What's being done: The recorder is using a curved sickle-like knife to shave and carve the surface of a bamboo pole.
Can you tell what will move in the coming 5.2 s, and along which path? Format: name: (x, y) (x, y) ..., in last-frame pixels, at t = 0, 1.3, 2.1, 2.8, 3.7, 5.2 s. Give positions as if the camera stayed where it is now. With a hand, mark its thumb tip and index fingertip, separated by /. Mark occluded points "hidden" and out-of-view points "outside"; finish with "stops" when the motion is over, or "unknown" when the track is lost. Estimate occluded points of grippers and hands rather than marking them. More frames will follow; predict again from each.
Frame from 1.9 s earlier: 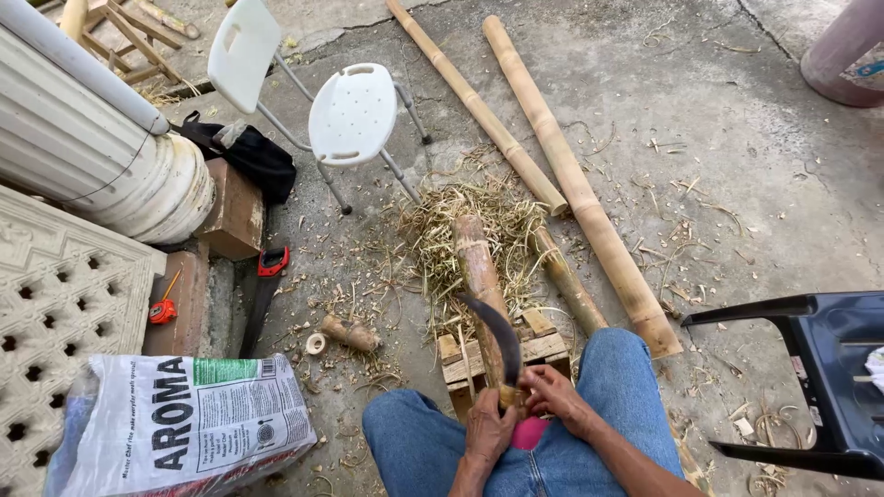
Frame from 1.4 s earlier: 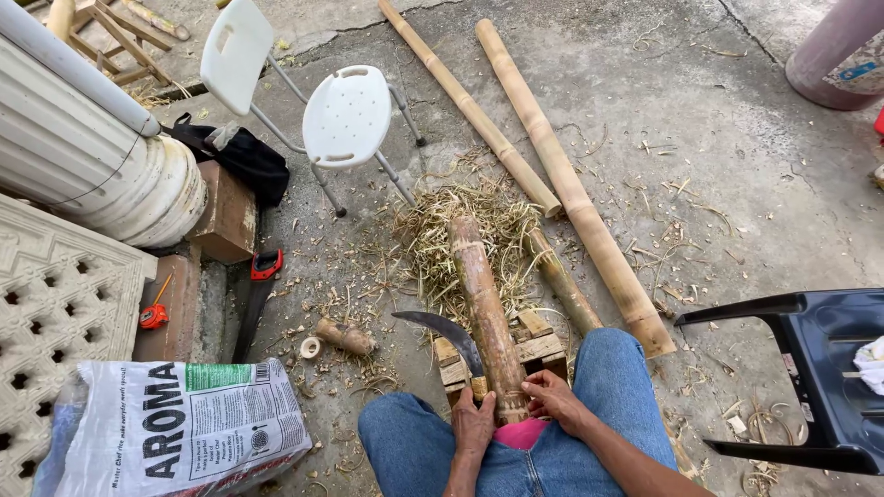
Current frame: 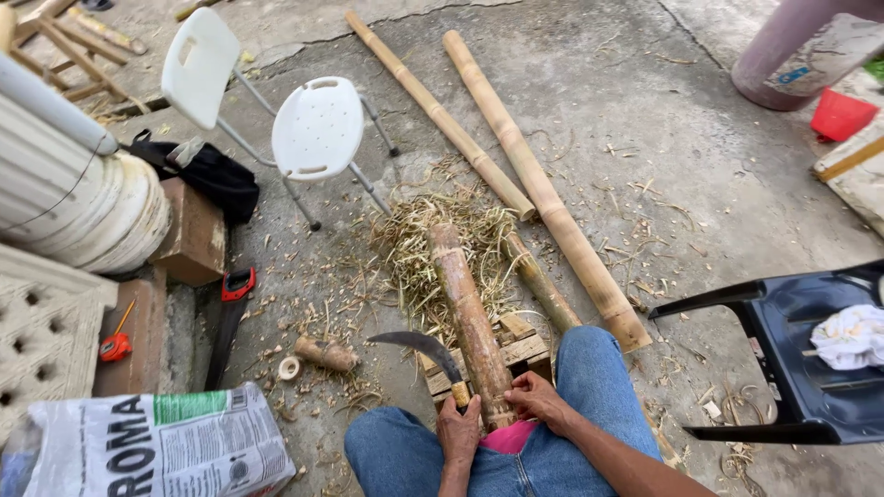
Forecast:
curved sickle knife: (437, 351) (346, 357) (396, 332) (448, 353) (430, 304) (432, 309)
short thick bamboo pole: (471, 324) (469, 324) (467, 334) (463, 365) stops
left hand: (478, 398)/(467, 408) (367, 362)/(358, 368) (395, 363)/(387, 363) (423, 359)/(421, 345) (404, 292)/(402, 297) (406, 294)/(405, 301)
right hand: (505, 392)/(512, 387) (478, 414)/(511, 384) (486, 416)/(508, 386) (476, 320)/(479, 338) (470, 269)/(472, 292) (471, 274)/(471, 295)

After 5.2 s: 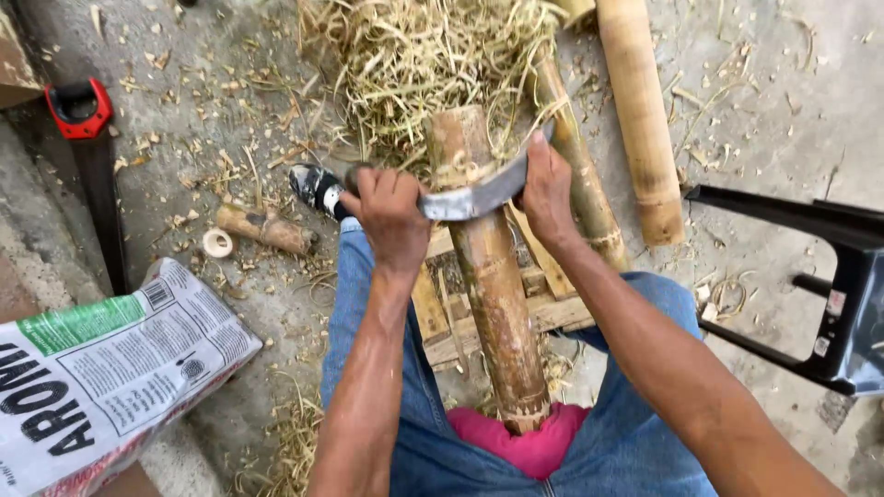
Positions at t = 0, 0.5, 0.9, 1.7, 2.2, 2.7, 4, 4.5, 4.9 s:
curved sickle knife: (463, 203) (444, 144) (482, 257) (484, 294) (444, 151) (475, 292) (441, 158) (479, 293) (445, 183)
left hand: (419, 174)/(418, 189) (398, 127)/(399, 141) (448, 234)/(438, 244) (444, 270)/(438, 288) (399, 120)/(396, 142) (436, 260)/(432, 281) (393, 136)/(394, 156) (436, 266)/(433, 284) (400, 161)/(397, 183)
right hand: (543, 136)/(528, 170) (529, 64)/(508, 96) (560, 198)/(542, 226) (559, 231)/(551, 262) (531, 72)/(519, 106) (548, 212)/(537, 238) (513, 65)/(506, 102) (546, 209)/(541, 237) (512, 86)/(507, 123)

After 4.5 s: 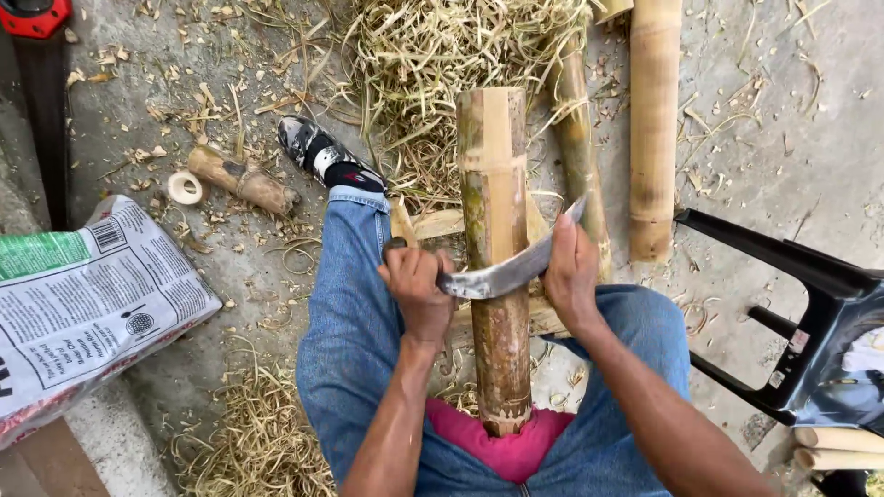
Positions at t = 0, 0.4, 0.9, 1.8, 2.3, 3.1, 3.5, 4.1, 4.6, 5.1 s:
curved sickle knife: (486, 282) (471, 162) (479, 256) (482, 218) (484, 204) (490, 262) (494, 88) (474, 253) (454, 142) (459, 160)
left hand: (447, 247)/(441, 265) (427, 130)/(419, 153) (450, 233)/(444, 242) (459, 186)/(455, 198) (474, 164)/(466, 180) (483, 236)/(477, 244) (461, 41)/(456, 67) (449, 220)/(440, 236) (416, 108)/(414, 122) (426, 122)/(419, 142)
right hand: (569, 208)/(555, 234) (562, 74)/(546, 111) (567, 200)/(546, 230) (564, 173)/(542, 194) (568, 167)/(537, 186) (561, 223)/(541, 251) (578, 65)/(547, 92) (561, 198)/(539, 223) (552, 66)/(525, 98) (556, 92)/(535, 123)

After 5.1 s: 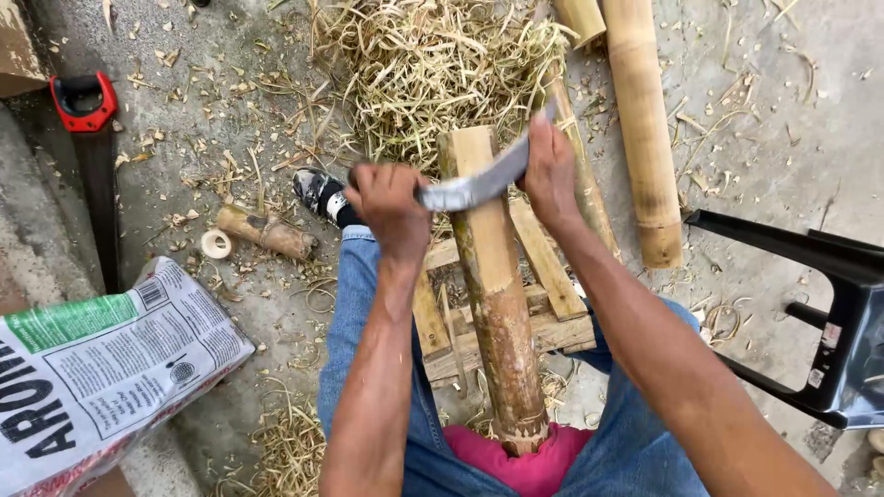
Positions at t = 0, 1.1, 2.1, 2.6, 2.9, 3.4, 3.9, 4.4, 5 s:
curved sickle knife: (459, 193) (414, 154) (451, 229) (449, 261) (444, 144) (491, 313) (479, 254) (470, 232) (471, 221)
left hand: (422, 162)/(418, 181) (423, 206)/(427, 224) (410, 190)/(406, 213) (413, 230)/(410, 249) (404, 110)/(402, 128) (460, 289)/(455, 300) (450, 224)/(444, 237) (442, 204)/(441, 216) (446, 183)/(441, 203)
right hand: (544, 116)/(529, 148) (480, 307)/(472, 267) (547, 158)/(531, 190) (541, 203)/(523, 220) (542, 77)/(525, 97) (570, 253)/(544, 268) (566, 193)/(543, 221) (552, 171)/(535, 195) (558, 169)/(532, 200)

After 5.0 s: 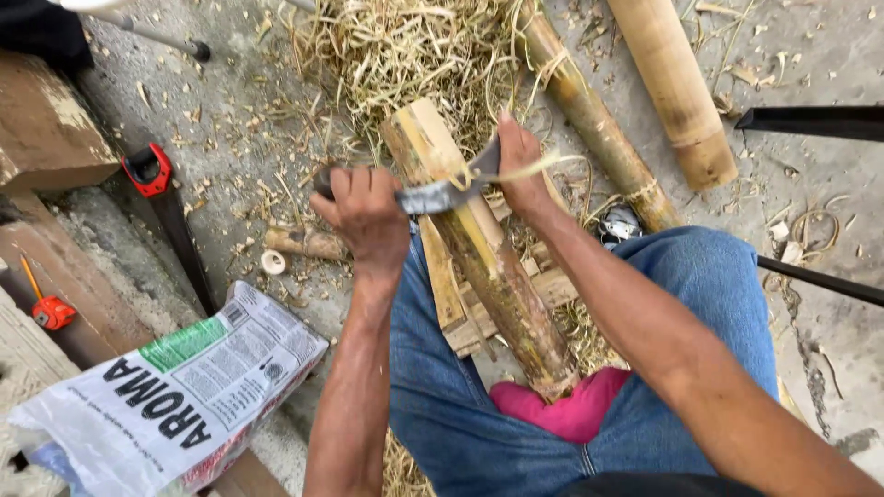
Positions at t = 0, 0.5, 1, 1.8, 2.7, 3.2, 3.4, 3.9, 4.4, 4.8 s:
curved sickle knife: (430, 197) (475, 273) (456, 237) (430, 208) (414, 169) (452, 273) (453, 286) (369, 119) (464, 294) (397, 177)
left hand: (385, 168)/(388, 188) (435, 249)/(433, 266) (412, 217)/(413, 233) (394, 180)/(395, 196) (364, 143)/(370, 162) (406, 253)/(404, 270) (404, 263)/(402, 284) (314, 112)/(326, 126) (411, 273)/(410, 293) (344, 162)/(354, 179)
right hand: (511, 121)/(496, 160) (543, 200)/(534, 233) (524, 159)/(514, 190) (508, 129)/(496, 160) (490, 73)/(484, 113) (523, 181)/(523, 212) (521, 199)/(525, 227) (422, 4)/(431, 40) (530, 212)/(528, 234) (448, 62)/(454, 99)

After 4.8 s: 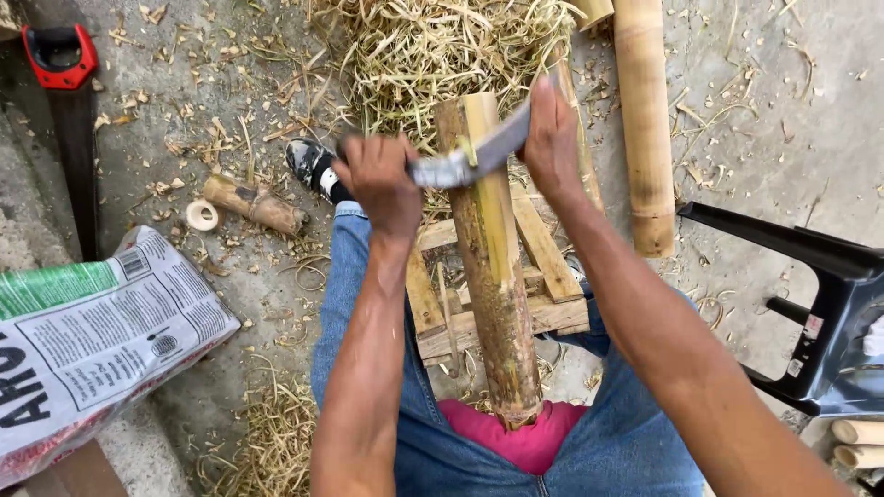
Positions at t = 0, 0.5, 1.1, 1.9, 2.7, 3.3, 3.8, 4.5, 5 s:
curved sickle knife: (453, 168) (477, 293) (439, 103) (443, 125) (446, 163) (481, 286) (456, 141) (429, 151) (411, 146)
short thick bamboo pole: (490, 260) (490, 260) (490, 260) (490, 260) (490, 260) (490, 260) (490, 260) (505, 276) (505, 277)
left hand: (406, 135)/(407, 156) (434, 257)/(428, 277) (392, 91)/(397, 115) (398, 111)/(397, 125) (401, 141)/(402, 161) (437, 260)/(431, 278) (407, 117)/(412, 132) (467, 179)/(478, 181) (443, 178)/(449, 176)
right hand: (548, 78)/(532, 114) (555, 216)/(544, 242) (532, 10)/(519, 51) (530, 20)/(517, 53) (520, 54)/(517, 89) (559, 222)/(545, 245) (551, 60)/(533, 95) (477, 289)/(527, 248) (492, 285)/(492, 245)

